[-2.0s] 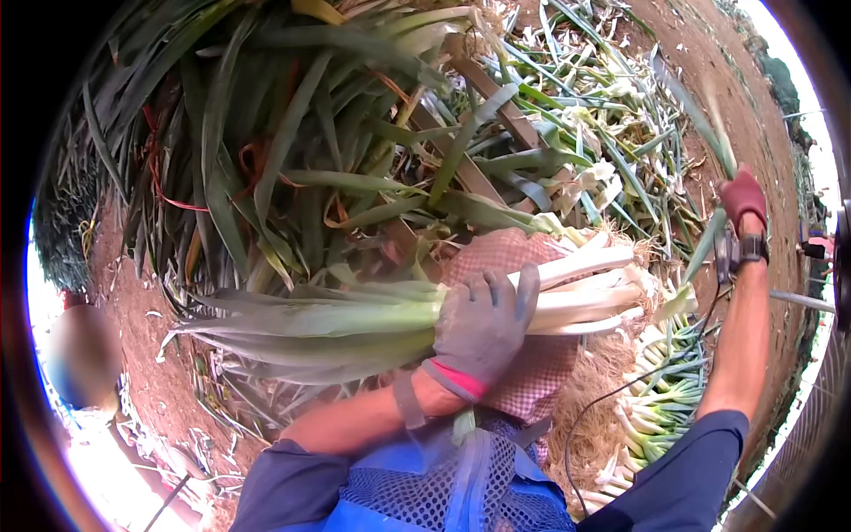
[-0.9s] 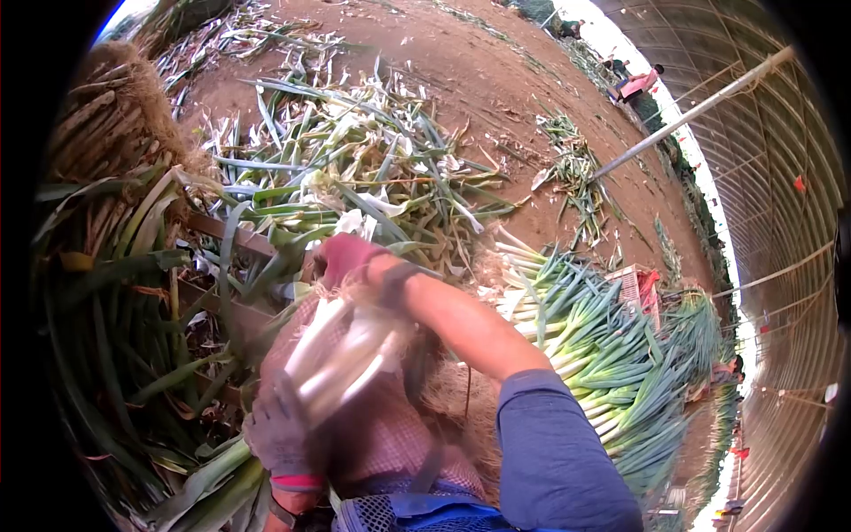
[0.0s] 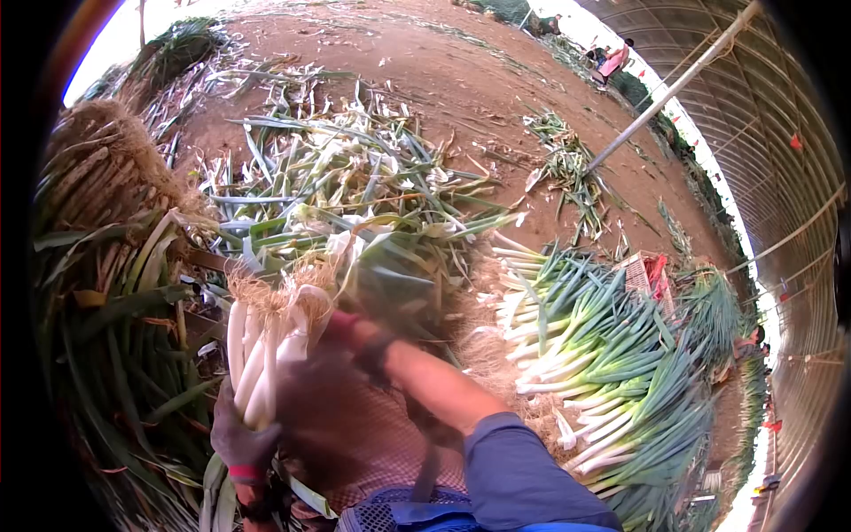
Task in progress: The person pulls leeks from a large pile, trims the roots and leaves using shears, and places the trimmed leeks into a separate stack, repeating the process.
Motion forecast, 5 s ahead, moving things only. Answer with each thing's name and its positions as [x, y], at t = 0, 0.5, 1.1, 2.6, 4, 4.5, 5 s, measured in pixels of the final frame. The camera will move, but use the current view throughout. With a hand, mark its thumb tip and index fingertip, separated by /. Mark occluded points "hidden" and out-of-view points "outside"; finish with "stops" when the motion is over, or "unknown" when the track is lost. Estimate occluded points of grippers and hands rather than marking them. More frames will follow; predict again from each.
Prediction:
bunch of peeled leeks: [254, 403] [257, 407] [262, 409] [269, 423] [257, 448] [173, 425] [323, 295]
loose leek leaf: [348, 273] [400, 155] [361, 221] hidden hidden hidden hidden
left hand: [267, 421]/[225, 373] [274, 423]/[232, 378] [281, 420]/[232, 373] [296, 431]/[260, 380] [298, 426]/[310, 389] [325, 434]/[405, 356] [496, 323]/[519, 307]
right hand: [296, 359]/[279, 335] [437, 136]/[434, 152] [325, 291]/[325, 280] [304, 383]/[282, 363] [308, 404]/[290, 379] [325, 359]/[279, 256] [521, 336]/[530, 265]

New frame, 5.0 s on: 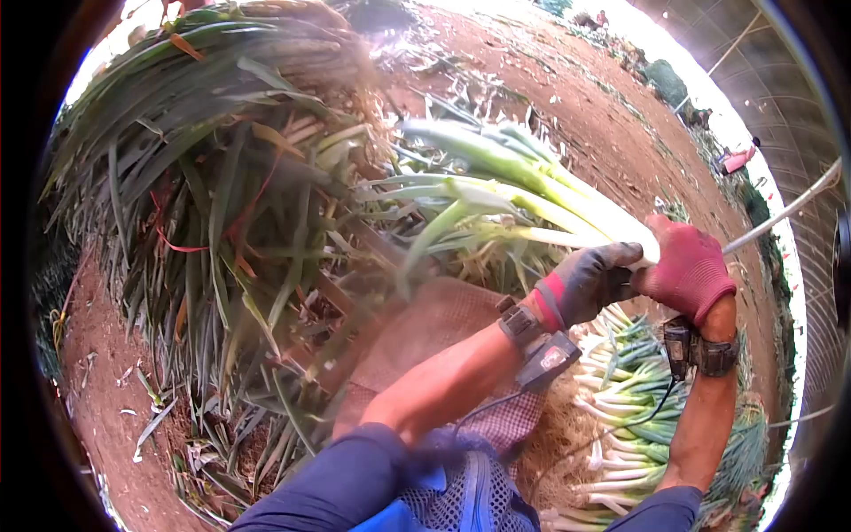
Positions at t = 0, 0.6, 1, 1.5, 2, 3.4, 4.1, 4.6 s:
bunch of peeled leeks: [545, 199] [537, 243] [537, 268] [542, 274] [546, 278] [615, 516] [642, 464] [642, 464]
left hand: [636, 242]/[646, 246] [612, 292]/[617, 300] [548, 309]/[548, 317] [464, 238]/[469, 239] [468, 273]/[474, 271] [602, 361]/[599, 363] [591, 349]/[592, 351] [541, 341]/[544, 335]
right hand: [641, 267]/[654, 232] [615, 317]/[617, 286] [588, 351]/[587, 330] [585, 354]/[588, 330] [580, 357]/[585, 336] [615, 494]/[603, 500] [629, 492]/[617, 504] [627, 453]/[625, 454]

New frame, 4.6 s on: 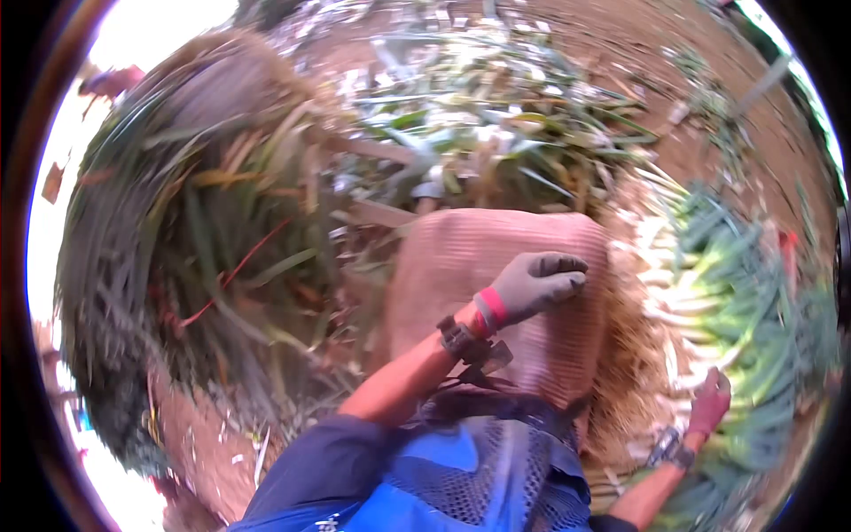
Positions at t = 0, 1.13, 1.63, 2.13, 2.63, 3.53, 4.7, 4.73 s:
metal trimming tool: hidden hidden hidden hidden hidden [380, 254] [361, 275] [362, 274]
single leek: hidden hidden [303, 216] [296, 220] [341, 218] [337, 188] [324, 224] [323, 223]
left hand: [573, 277]/[580, 263] [289, 182]/[289, 175] [314, 234]/[300, 218] [311, 229]/[300, 225] [347, 224]/[338, 222] [358, 238]/[374, 229] [326, 263]/[315, 237] [326, 262]/[314, 236]
right hand: [714, 369]/[712, 369] [576, 262]/[575, 262] [555, 285]/[561, 285] [556, 276]/[571, 276] [546, 285]/[542, 278] [420, 303]/[420, 269] [366, 307]/[371, 263] [366, 303]/[371, 259]

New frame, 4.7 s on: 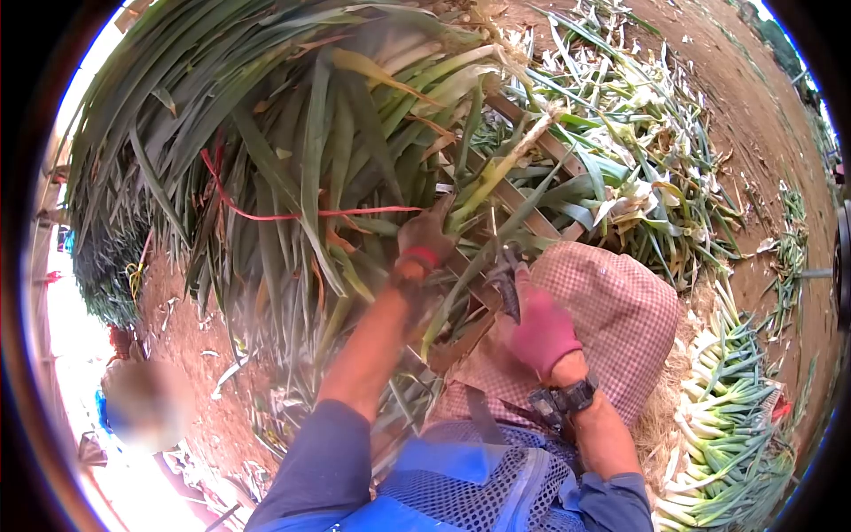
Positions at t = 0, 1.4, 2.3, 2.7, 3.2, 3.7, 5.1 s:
metal trimming tool: [508, 279] [520, 210] [504, 238] [503, 248] [509, 256] [533, 250] [555, 184]
single leek: [476, 193] [492, 271] stops
handful of unpeeled leeks: hidden outside outside outside [298, 72] [436, 208] [452, 174]
left hand: [452, 233]/[449, 195] [318, 191]/[282, 155] [165, 124]/[120, 96] [165, 117]/[147, 84] [258, 248]/[231, 247] [400, 405]/[374, 397] [516, 231]/[512, 228]
right hand: [501, 314]/[523, 268] [514, 253]/[540, 199] [498, 280]/[519, 210] [503, 299]/[523, 230] [506, 307]/[526, 232] [549, 304]/[560, 244] [559, 214]/[566, 177]

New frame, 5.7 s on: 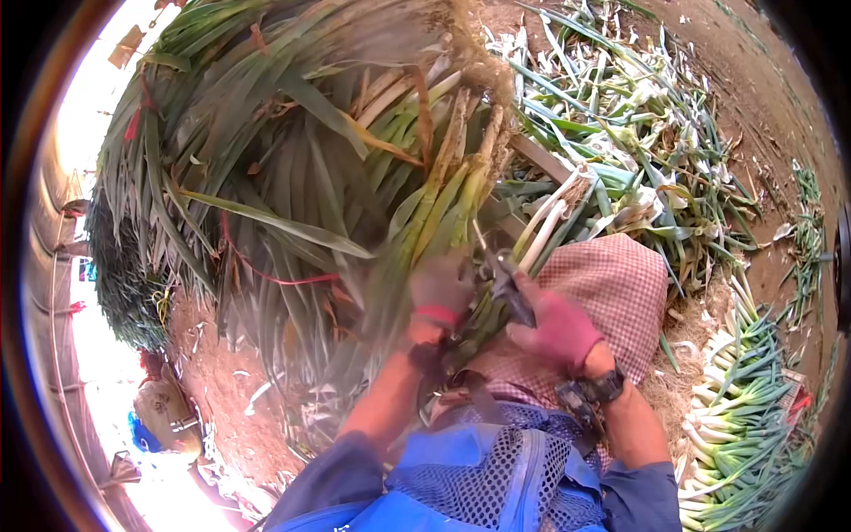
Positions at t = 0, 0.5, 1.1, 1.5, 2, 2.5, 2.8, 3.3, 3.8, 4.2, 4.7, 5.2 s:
metal trimming tool: [503, 282] [511, 185] [522, 286] [542, 271] [477, 292] [491, 191] [501, 194] [523, 291] [554, 257] [550, 288] [642, 150] [606, 236]
single leek: [465, 206] [470, 195] [483, 206] [521, 286] [522, 314] [522, 314] [522, 314] [522, 314] [522, 314] [522, 314] hidden hidden
single leek: hidden hidden hidden [428, 217] [428, 217] [436, 203] [441, 201] [487, 260] [538, 287] [548, 271] hidden hidden
thick leek: hidden hidden hidden hidden hidden hidden hidden [459, 223] [459, 223] [471, 211] [541, 290] [550, 271]
left hand: [469, 261]/[467, 248] [470, 227]/[458, 199] [487, 238]/[463, 227] [517, 320]/[502, 304] [432, 267]/[428, 255] [429, 233]/[411, 207] [439, 232]/[416, 215] [491, 294]/[466, 276] [535, 306]/[516, 295] [507, 229]/[491, 213] [494, 180]/[487, 146] [552, 288]/[537, 273]
right hand: [518, 319]/[523, 263] [515, 214]/[525, 168] [535, 330]/[542, 270] [543, 323]/[555, 257] [486, 333]/[493, 272] [492, 226]/[507, 175] [501, 222]/[519, 172] [536, 339]/[546, 270] [554, 304]/[576, 251] [548, 329]/[569, 275] [627, 196]/[626, 166] [604, 268]/[624, 225]

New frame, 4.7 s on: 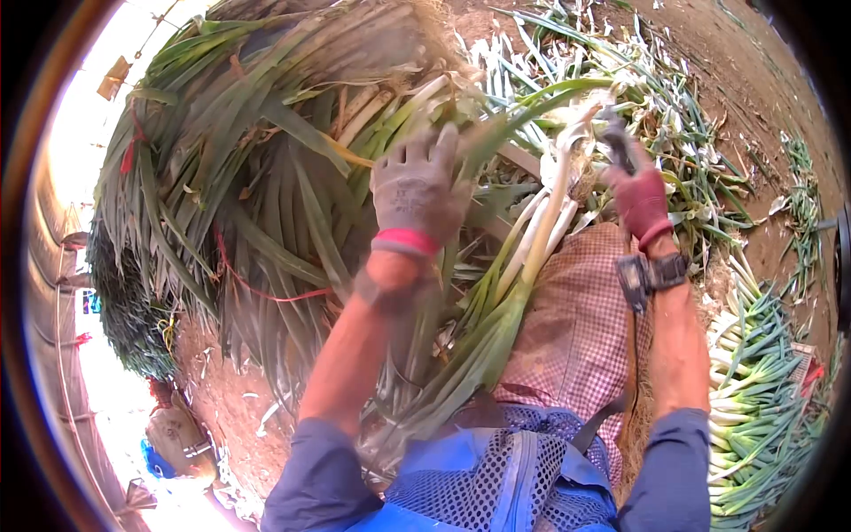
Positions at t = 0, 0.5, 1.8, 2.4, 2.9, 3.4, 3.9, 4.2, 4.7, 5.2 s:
metal trimming tool: [614, 137] [588, 227] [582, 217] [622, 158] [587, 210] [635, 123] [557, 229] [530, 250] [469, 305] [481, 196]
thick leek: [523, 286] [536, 267] [483, 252] [501, 254] [494, 239] [473, 282] [502, 271] [501, 268] [495, 273] [495, 273]
left hand: [467, 184]/[456, 152] [540, 285]/[525, 271] [470, 265]/[488, 263] [483, 278]/[489, 281] [471, 268]/[478, 273] [457, 312]/[465, 317] [506, 312]/[498, 285] [474, 307]/[469, 288] [421, 282]/[416, 273] [430, 239]/[417, 222]
right hand: [603, 184]/[601, 155] [589, 259]/[606, 214] [611, 245]/[593, 204] [632, 184]/[630, 145] [610, 241]/[599, 191] [637, 146]/[645, 110] [571, 269]/[574, 212] [540, 289]/[541, 236] [487, 338]/[486, 285] [484, 230]/[492, 188]

